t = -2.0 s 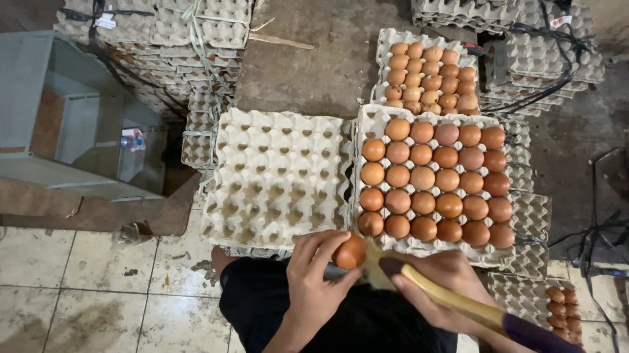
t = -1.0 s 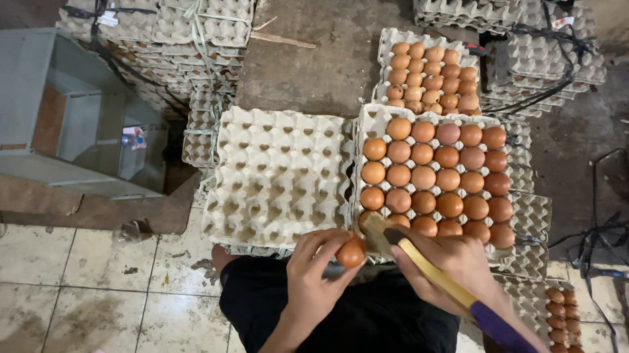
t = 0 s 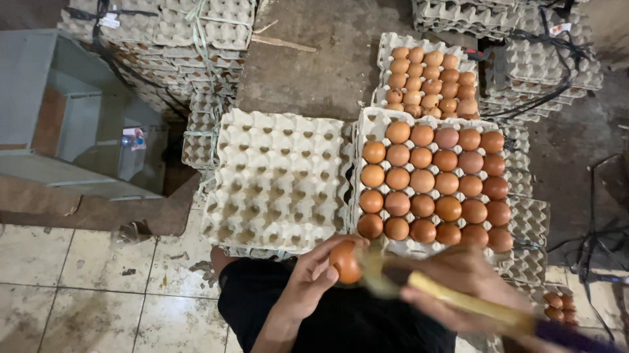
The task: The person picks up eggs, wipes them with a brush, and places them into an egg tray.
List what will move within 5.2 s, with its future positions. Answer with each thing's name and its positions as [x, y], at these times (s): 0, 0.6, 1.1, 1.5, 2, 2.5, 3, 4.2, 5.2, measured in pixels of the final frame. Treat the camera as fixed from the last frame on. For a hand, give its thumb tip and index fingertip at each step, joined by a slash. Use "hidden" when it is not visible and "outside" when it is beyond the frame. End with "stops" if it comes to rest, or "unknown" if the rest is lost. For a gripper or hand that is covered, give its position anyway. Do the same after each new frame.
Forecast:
brush with yellow and purple handle: [466, 304] [460, 306] [471, 305] [480, 271] [478, 271] [484, 271] [458, 301] [464, 314] [467, 283]
brown egg: [345, 262] [348, 254] [352, 255] [347, 266] [351, 264] [347, 262] [348, 262] [342, 243] [338, 237]
left hand: [334, 270]/[356, 240] [362, 258]/[343, 235] [366, 266]/[352, 239] [366, 292]/[347, 247] [362, 281]/[350, 242] [355, 289]/[347, 238] [365, 290]/[353, 237] [359, 250]/[339, 224] [350, 249]/[333, 215]
right hand: [409, 292]/[392, 265] [404, 291]/[385, 263] [404, 298]/[382, 278] [417, 268]/[403, 243] [418, 274]/[400, 256] [418, 267]/[405, 245] [406, 289]/[395, 254] [383, 300]/[375, 276] [415, 257]/[406, 233]

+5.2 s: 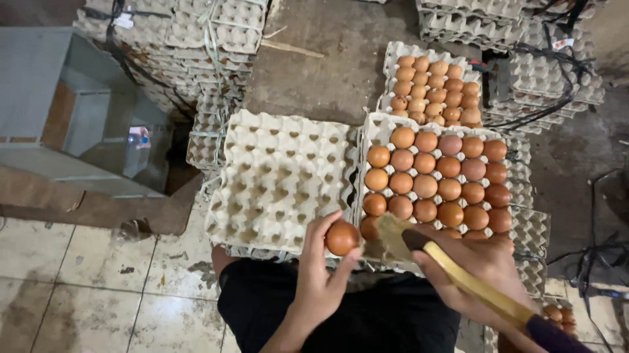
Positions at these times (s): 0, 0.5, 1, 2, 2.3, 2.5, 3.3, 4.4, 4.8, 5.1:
brush with yellow and purple handle: [472, 284] [427, 291] [429, 275] [387, 129] [385, 134] [386, 134] [298, 178] [367, 121] [475, 197] [470, 196]
brown egg: [342, 238] [346, 240] [347, 251] hidden hidden hidden [377, 135] hidden hidden hidden
empty cardboard egg tray: [284, 180] [284, 180] [284, 180] [284, 180] [284, 180] [284, 180] [283, 183] [313, 128] [445, 183] [439, 186]
left hand: [356, 248]/[341, 215] [357, 240]/[344, 224] [366, 258]/[344, 236] [270, 291]/[261, 281] [268, 286]/[266, 281] [266, 288]/[267, 283] [261, 292]/[264, 285] [262, 295]/[265, 288] [267, 294]/[269, 287] [268, 293]/[269, 287]
right hand: [420, 257]/[412, 234] [393, 270]/[389, 247] [395, 252]/[380, 223] [387, 139]/[387, 123] [390, 141]/[382, 133] [387, 144]/[387, 133] [281, 198]/[291, 153] [338, 177]/[333, 62] [447, 225]/[449, 146] [446, 224]/[439, 153]

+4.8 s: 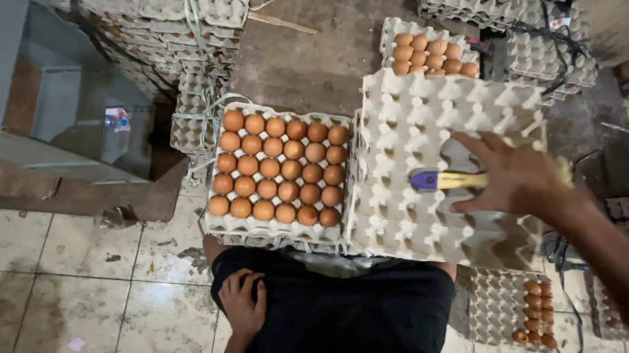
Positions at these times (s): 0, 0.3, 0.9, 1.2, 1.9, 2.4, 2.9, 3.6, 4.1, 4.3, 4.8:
brush with yellow and purple handle: [477, 180] [470, 179] [470, 181] [461, 200] [444, 233] stops
empty cardboard egg tray: [447, 167] [439, 170] [444, 170] [429, 171] [431, 166] stops
left hand: [261, 281]/[262, 274] [262, 280]/[263, 274] [275, 274]/[272, 263] [348, 239]/[344, 221] [362, 236]/[357, 233] [354, 231]/[355, 225] [366, 190]/[367, 185] [354, 182]/[358, 167] [363, 161]/[371, 163] [372, 167]/[372, 168] [376, 158]/[380, 159]
right hand: [447, 209]/[450, 126] [445, 208]/[439, 134] [439, 206]/[448, 132] [438, 209]/[457, 152] [429, 230]/[446, 205] [430, 231]/[445, 205] [426, 230]/[441, 208] stops

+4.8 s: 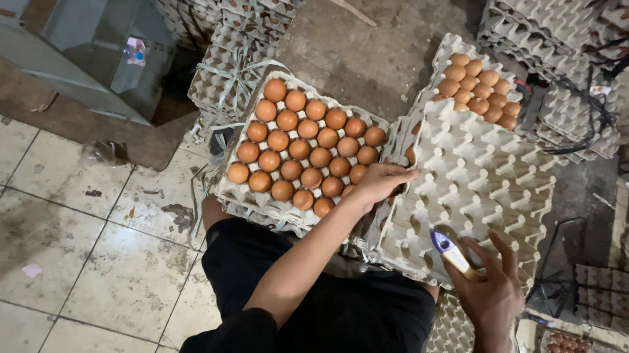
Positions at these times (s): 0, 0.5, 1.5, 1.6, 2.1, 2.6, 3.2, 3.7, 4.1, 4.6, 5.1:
brush with yellow and purple handle: [464, 265] [466, 266] [464, 264] [463, 266] [464, 267] [464, 265] [511, 266] [515, 287] [504, 289] [480, 282] [480, 293]
brown egg: [344, 216] [344, 216] [344, 216] [344, 216] [344, 216] [344, 216] [344, 216] [344, 216] [331, 202] [364, 235] [379, 243]
left hand: [418, 174]/[418, 176] [403, 186]/[398, 194] [425, 136]/[410, 143] [424, 137]/[415, 141] [423, 138]/[407, 148] [421, 138]/[402, 150] [355, 221]/[347, 193] [349, 224]/[346, 208] [333, 210]/[327, 192] [356, 222]/[380, 226] [382, 243]/[396, 227]
right hand: [448, 258]/[465, 241] [448, 259]/[467, 241] [448, 260]/[466, 243] [448, 259]/[466, 243] [447, 260]/[467, 243] [447, 260]/[465, 243] [489, 261]/[500, 245] [511, 261]/[523, 239] [486, 264]/[534, 250] [459, 267]/[487, 235] [455, 264]/[464, 236]

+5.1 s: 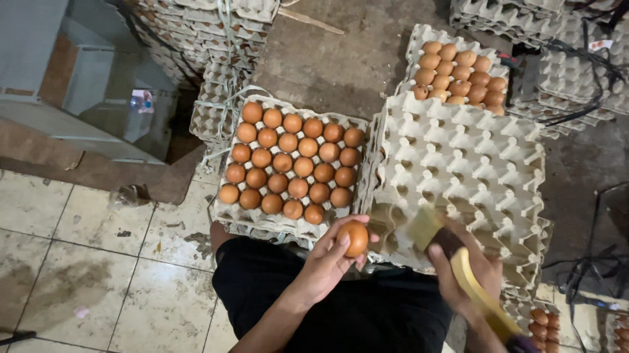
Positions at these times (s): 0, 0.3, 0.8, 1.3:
brush with yellow and purple handle: [464, 275] [461, 298] [470, 296] [472, 304]
brown egg: [352, 238] [364, 243] [370, 238] [368, 230]
left hand: [350, 238]/[367, 220] [353, 240]/[378, 223] [375, 254]/[382, 213] [378, 244]/[369, 202]
right hand: [433, 249]/[443, 220] [424, 280]/[425, 246] [419, 273]/[411, 244] [410, 274]/[400, 249]

